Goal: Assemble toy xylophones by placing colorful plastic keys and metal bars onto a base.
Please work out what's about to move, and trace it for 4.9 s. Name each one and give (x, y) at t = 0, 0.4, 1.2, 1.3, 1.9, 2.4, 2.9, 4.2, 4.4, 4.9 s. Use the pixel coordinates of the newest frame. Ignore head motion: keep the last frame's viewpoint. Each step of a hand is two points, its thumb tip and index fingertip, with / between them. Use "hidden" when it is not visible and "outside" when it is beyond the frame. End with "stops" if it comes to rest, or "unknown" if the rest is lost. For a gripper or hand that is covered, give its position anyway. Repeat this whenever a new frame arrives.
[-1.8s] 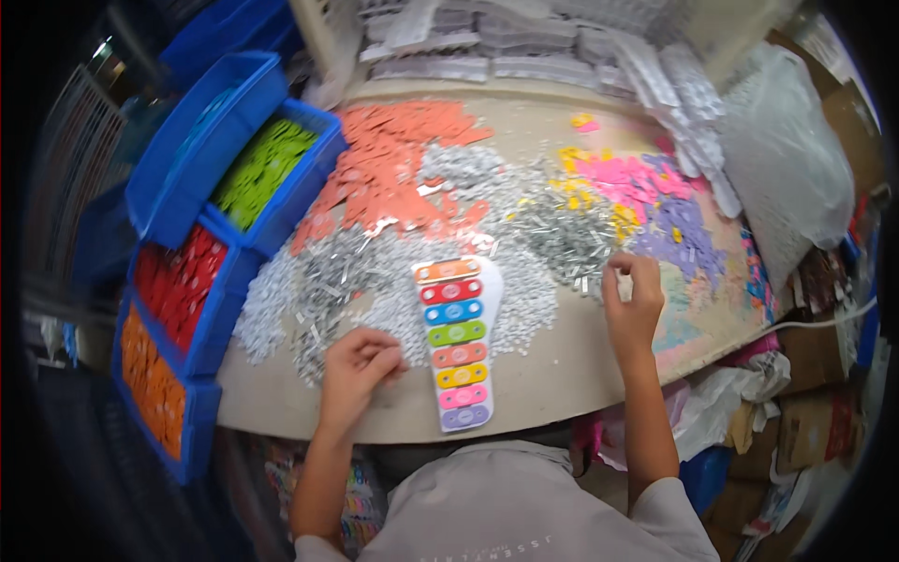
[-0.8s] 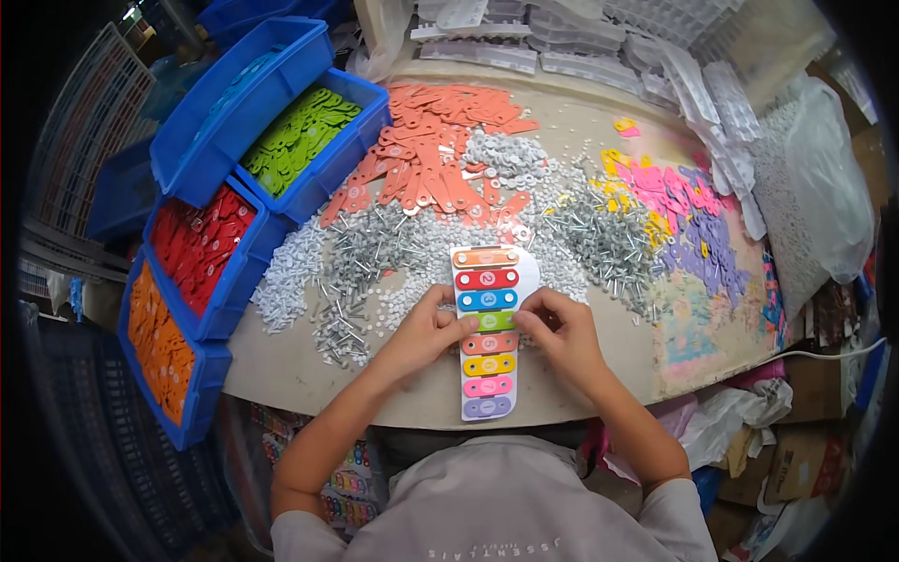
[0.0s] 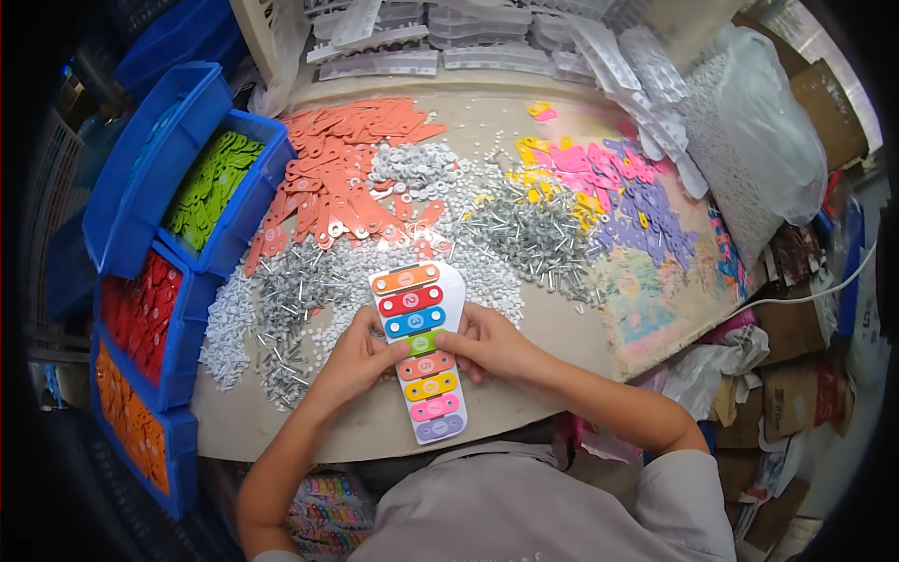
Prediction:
left hand: (407, 344)/(390, 331) (403, 351)/(387, 331) (235, 354)/(238, 354) (235, 345)/(233, 342) (248, 331)/(243, 323) (364, 365)/(370, 354) (401, 375)/(407, 363) (431, 365)/(413, 328) (319, 329)/(314, 316) (245, 312)/(242, 309)
right hand: (435, 336)/(446, 340) (463, 324)/(468, 326) (584, 238)/(591, 239) (584, 239)/(588, 236) (591, 270)/(588, 249) (467, 358)/(468, 353) (455, 363)/(463, 359) (457, 351)/(464, 367) (484, 340)/(484, 351) (558, 276)/(560, 273)

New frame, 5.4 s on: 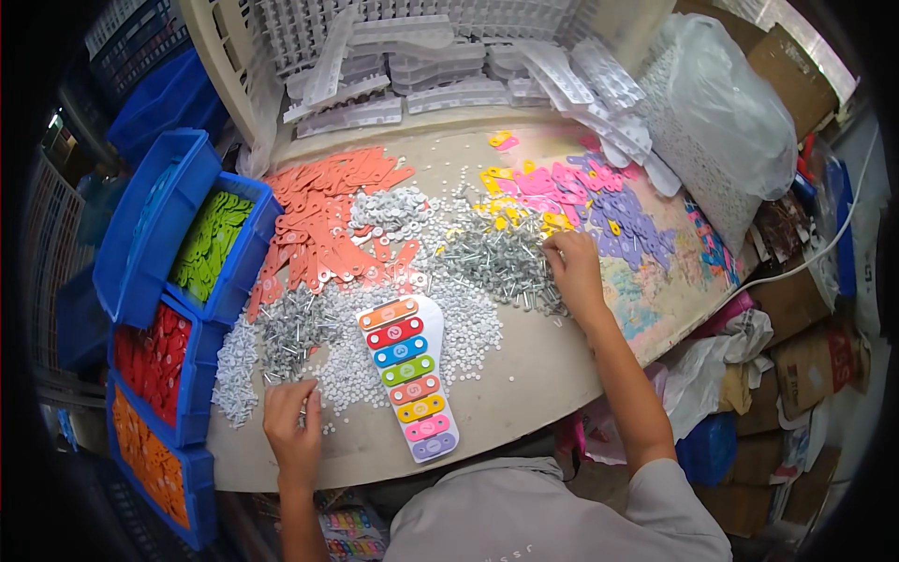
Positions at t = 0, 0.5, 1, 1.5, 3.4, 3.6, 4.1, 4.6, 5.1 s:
left hand: (309, 395)/(309, 387) (343, 407)/(341, 401) (362, 411)/(359, 406) (374, 413)/(376, 406) (428, 405)/(411, 400) (407, 407)/(394, 397) (254, 411)/(249, 402) (305, 420)/(301, 411) (409, 434)/(416, 428)
right hand: (548, 252)/(549, 247) (545, 249)/(548, 245) (545, 261)/(549, 256) (538, 269)/(537, 264) (452, 395)/(453, 387) (459, 388)/(463, 382) (493, 326)/(496, 324) (546, 246)/(548, 245) (470, 399)/(473, 403)

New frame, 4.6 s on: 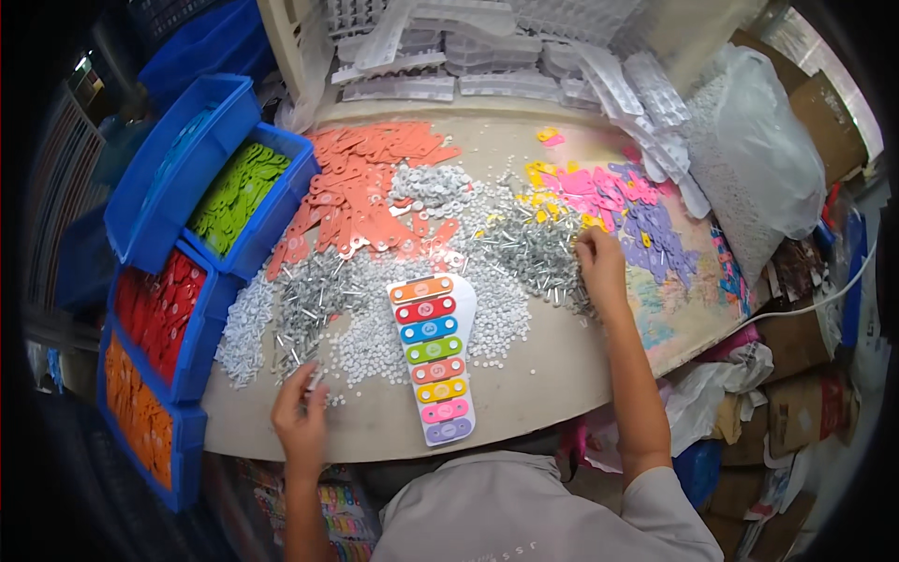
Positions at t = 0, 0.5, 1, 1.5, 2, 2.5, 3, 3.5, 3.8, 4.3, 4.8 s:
left hand: (317, 385)/(314, 375) (425, 413)/(432, 408) (433, 419)/(436, 413) (447, 413)/(431, 383) (439, 407)/(426, 376) (261, 370)/(257, 371) (258, 363)/(251, 357) (253, 364)/(250, 367) (303, 397)/(302, 388) (433, 436)/(439, 430) (444, 431)/(418, 403)
right hand: (582, 247)/(585, 246) (494, 385)/(496, 390) (475, 409)/(479, 411) (468, 406)/(476, 402) (471, 401)/(475, 400) (558, 293)/(560, 296) (579, 248)/(578, 243) (584, 260)/(587, 257) (588, 287)/(588, 279) (478, 423)/(483, 417) (477, 430)/(481, 428)

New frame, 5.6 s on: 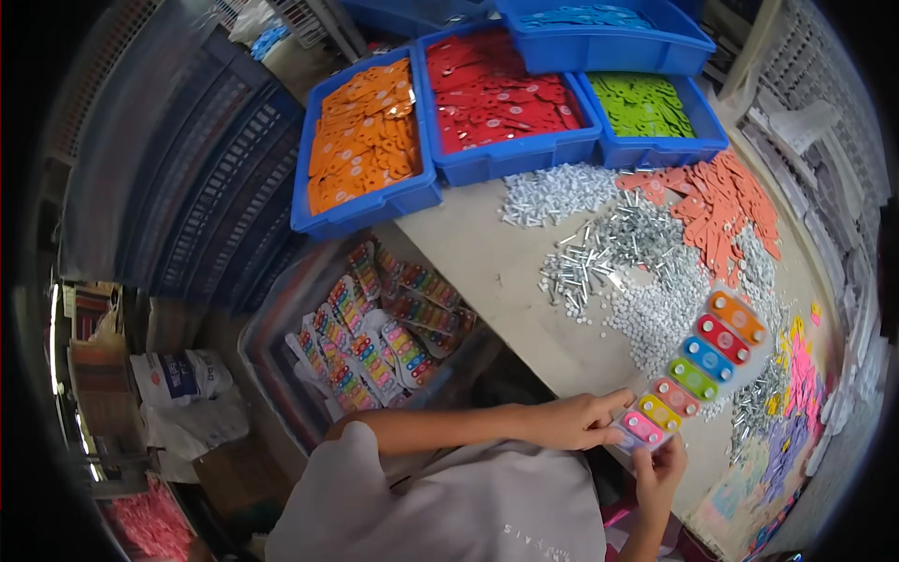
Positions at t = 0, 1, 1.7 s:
toy xylophone with colorful keys: (691, 377) (386, 274) hidden
left hand: (618, 438)/(618, 412) (366, 276)/(379, 276) (515, 353)/(507, 353)
right hand: (637, 444)/(646, 432) (616, 385)/(617, 386) (583, 399)/(590, 400)

